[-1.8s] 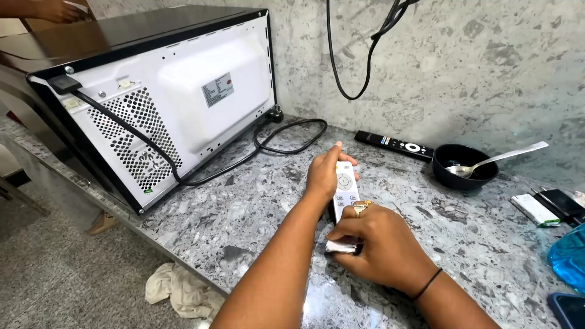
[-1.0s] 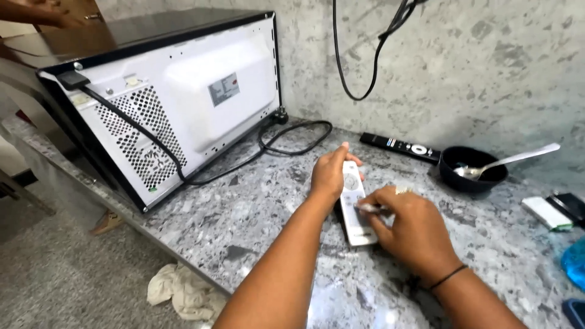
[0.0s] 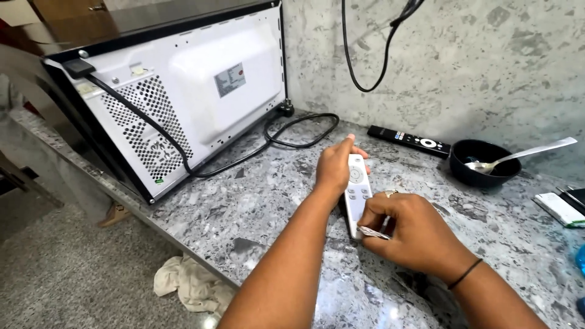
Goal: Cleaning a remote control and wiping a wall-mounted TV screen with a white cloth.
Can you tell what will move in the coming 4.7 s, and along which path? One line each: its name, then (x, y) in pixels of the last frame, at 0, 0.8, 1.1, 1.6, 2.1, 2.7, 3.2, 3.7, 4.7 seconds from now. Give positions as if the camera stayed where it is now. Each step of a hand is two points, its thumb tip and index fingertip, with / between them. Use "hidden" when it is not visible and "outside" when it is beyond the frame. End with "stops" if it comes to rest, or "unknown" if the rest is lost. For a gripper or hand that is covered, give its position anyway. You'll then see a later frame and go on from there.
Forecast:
white remote control: (359, 196) (356, 192) (354, 191) (353, 189) (351, 196) (340, 202) (339, 202) (356, 221) (371, 166)
small folded white cloth: (374, 233) (389, 223) (362, 233) (360, 216) (358, 194) (352, 203) (352, 219) (387, 194) (459, 199)
left hand: (351, 135)/(365, 156) (342, 135)/(357, 153) (341, 138)/(354, 153) (344, 135)/(355, 152) (342, 138)/(355, 157) (330, 141)/(345, 162) (332, 136)/(352, 161) (355, 148)/(373, 178) (333, 156)/(319, 149)
right hand: (362, 239)/(366, 227) (379, 229)/(386, 225) (357, 240)/(354, 226) (351, 227)/(348, 206) (358, 202)/(360, 188) (351, 213)/(353, 201) (352, 225)/(357, 221) (379, 199)/(381, 191) (447, 198)/(455, 197)

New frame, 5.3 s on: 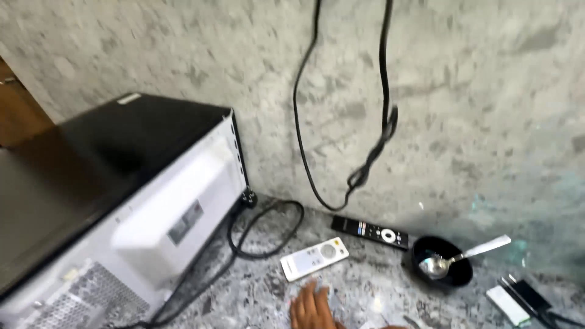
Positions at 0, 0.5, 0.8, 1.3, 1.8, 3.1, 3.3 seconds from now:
left hand: (334, 314)/(324, 287) (336, 285)/(334, 265) (370, 157)/(377, 93) outside outside unknown

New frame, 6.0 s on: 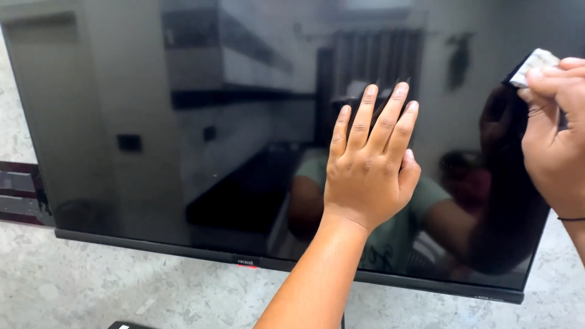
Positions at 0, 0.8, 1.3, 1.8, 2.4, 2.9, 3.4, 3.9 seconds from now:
small folded white cloth: hidden (558, 33) outside (569, 29) outside (450, 117) (422, 81) (426, 122)
left hand: (405, 149)/(414, 101) (403, 159)/(412, 113) (410, 157)/(419, 106) (409, 161)/(416, 113) (408, 162)/(417, 113) (413, 157)/(421, 111) (395, 143)/(413, 110) (411, 140)/(419, 120)

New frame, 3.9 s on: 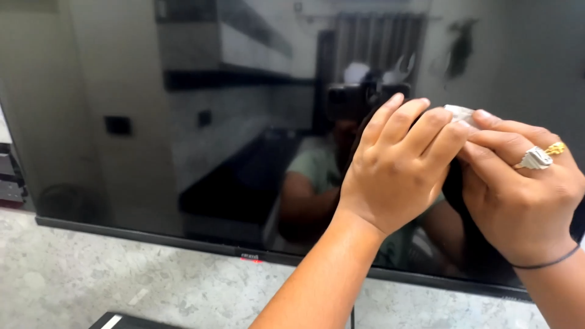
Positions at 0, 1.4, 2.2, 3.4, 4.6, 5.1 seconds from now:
small folded white cloth: (462, 117) (455, 168) (440, 164) (465, 146) (488, 213) (512, 159)
left hand: (446, 138)/(459, 116) (445, 204)/(451, 195) (427, 196)/(434, 189) (446, 182)/(464, 149) (475, 245)/(486, 229) (494, 199)/(504, 185)
right hand: (473, 138)/(465, 142) (459, 194)/(456, 198) (439, 190)/(433, 187) (476, 184)/(467, 174) (505, 254)/(495, 237) (519, 202)/(512, 186)

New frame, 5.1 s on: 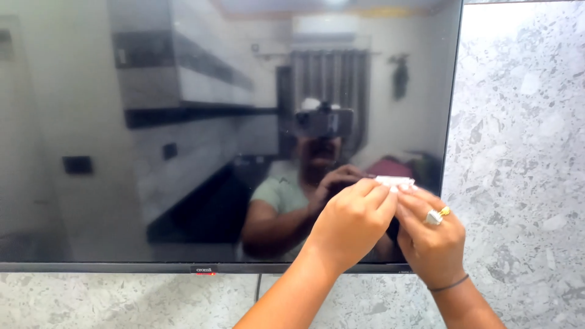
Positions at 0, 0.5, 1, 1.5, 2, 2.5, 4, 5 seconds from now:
small folded white cloth: (395, 183) (409, 218) (414, 151) (406, 206) (407, 122) (369, 168) (416, 163) (369, 236)
left hand: (381, 214)/(385, 204) (401, 243)/(403, 236) (402, 184)/(407, 174) (399, 233)/(406, 214) (393, 152)/(400, 135) (357, 194)/(360, 185) (402, 181)/(404, 179) (362, 253)/(360, 252)
right hand: (403, 213)/(396, 202) (418, 242)/(411, 232) (421, 183)/(413, 171) (417, 232)/(411, 224) (415, 149)/(408, 139) (388, 201)/(374, 182) (426, 192)/(414, 180) (379, 261)/(376, 256)

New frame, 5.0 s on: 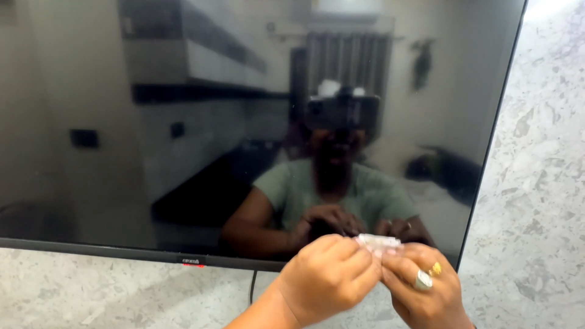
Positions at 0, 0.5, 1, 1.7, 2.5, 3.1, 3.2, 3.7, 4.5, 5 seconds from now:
small folded white cloth: (378, 243) (419, 265) (471, 263) (473, 163) (367, 185) (337, 224) (338, 233) (331, 255) (322, 260) (339, 182)
left hand: (369, 265)/(367, 264) (405, 290)/(393, 295) (453, 287)/(446, 283) (451, 188)/(442, 191) (350, 205)/(356, 192) (317, 238)/(323, 224) (315, 244)/(322, 230) (302, 276)/(314, 261) (299, 290)/(307, 273) (319, 211)/(335, 192)
right hand: (389, 273)/(385, 267) (429, 291)/(429, 291) (482, 300)/(482, 293) (473, 206)/(471, 194) (377, 204)/(370, 203) (344, 250)/(338, 246) (347, 260)/(338, 254) (339, 279)/(326, 276) (341, 300)/(321, 280) (358, 219)/(346, 212)

